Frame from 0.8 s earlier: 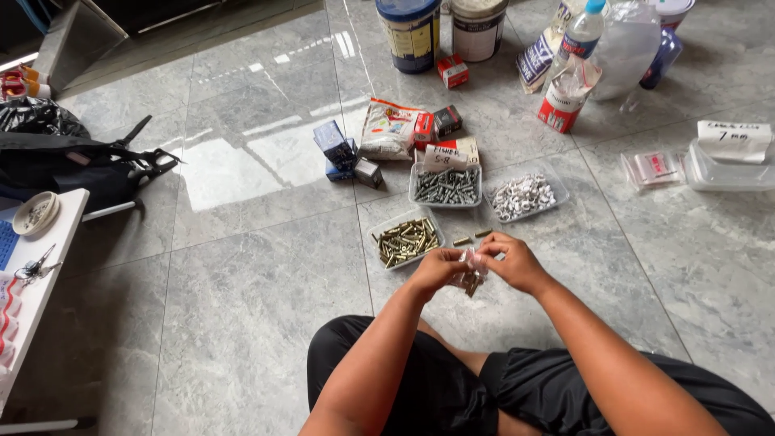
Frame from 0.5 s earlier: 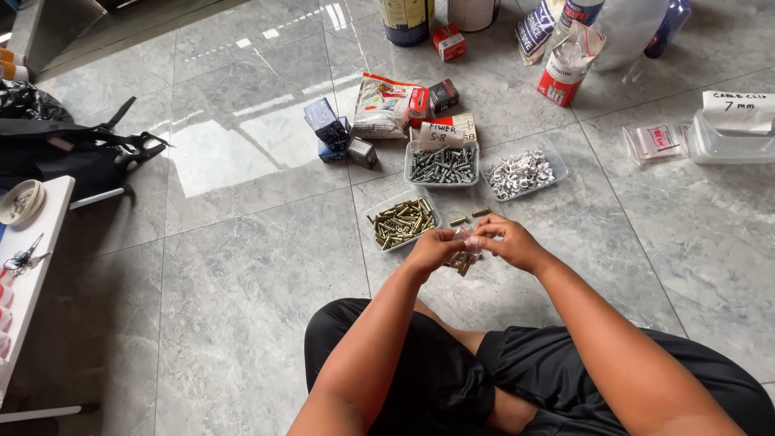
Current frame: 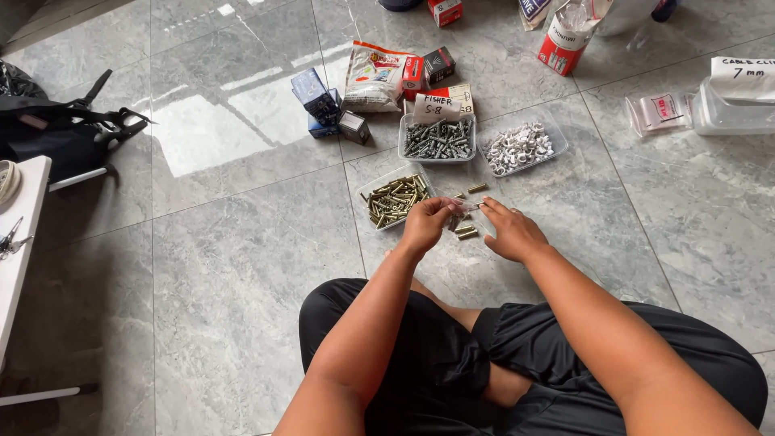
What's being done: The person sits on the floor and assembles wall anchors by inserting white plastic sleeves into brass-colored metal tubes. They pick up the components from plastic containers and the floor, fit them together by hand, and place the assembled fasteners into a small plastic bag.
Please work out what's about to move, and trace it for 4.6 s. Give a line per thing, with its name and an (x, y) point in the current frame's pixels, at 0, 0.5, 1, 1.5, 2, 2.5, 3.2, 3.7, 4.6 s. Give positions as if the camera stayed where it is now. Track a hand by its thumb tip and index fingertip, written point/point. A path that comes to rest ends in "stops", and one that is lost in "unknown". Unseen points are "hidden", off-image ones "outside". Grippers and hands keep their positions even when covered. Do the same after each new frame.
small clear plastic bag: (458, 216) (457, 213) (460, 214) (460, 224) (463, 225) (466, 229) (459, 230) (455, 235) (458, 210)
brass wall anchor: hidden (487, 204) (503, 211) (497, 209) (474, 200) (470, 207) hidden hidden hidden
left hand: (457, 205)/(463, 204) (464, 208)/(463, 204) (458, 200)/(472, 203) (464, 202)/(474, 213) (466, 205)/(476, 218) (478, 206)/(486, 223) (470, 203)/(476, 225) (474, 210)/(476, 228) (454, 203)/(461, 199)
right hand: (488, 240)/(484, 211) (494, 234)/(491, 209) (507, 232)/(506, 231) (502, 206)/(502, 207) (487, 196)/(478, 189) (474, 207)/(471, 197) (459, 224)/(458, 215) (461, 234)/(460, 221) (486, 198)/(484, 192)

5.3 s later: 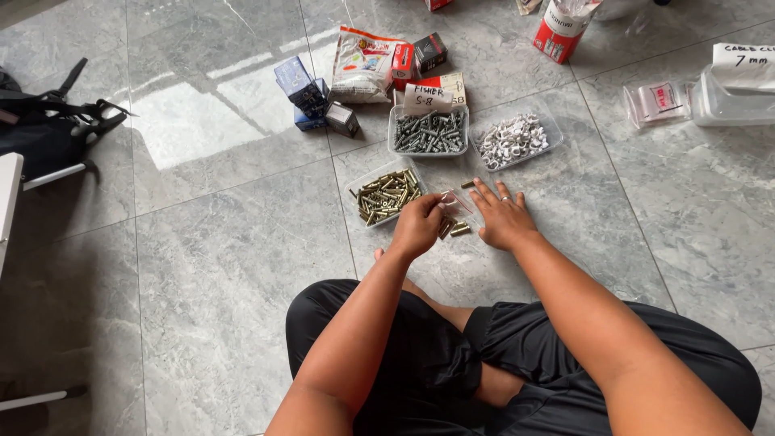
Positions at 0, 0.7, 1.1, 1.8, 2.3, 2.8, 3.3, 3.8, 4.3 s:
brass wall anchor: (469, 184) (490, 203) (463, 194) (455, 200) (457, 199) (456, 205) (456, 206) stops
left hand: (444, 207)/(454, 201) (453, 201)/(456, 203) (454, 204)/(463, 207) (440, 218)/(459, 198) (448, 211)/(457, 194) (449, 209)/(456, 198) (460, 202)/(462, 198) (450, 209)/(457, 195) (447, 223)/(460, 193)
right hand: (484, 231)/(472, 195) (498, 208)/(495, 205) (469, 192)/(463, 189) (459, 203)/(461, 189) (460, 197)/(463, 183) (460, 202)/(462, 188) (455, 207)/(462, 194) (454, 203)/(458, 194) (457, 199)/(461, 193)

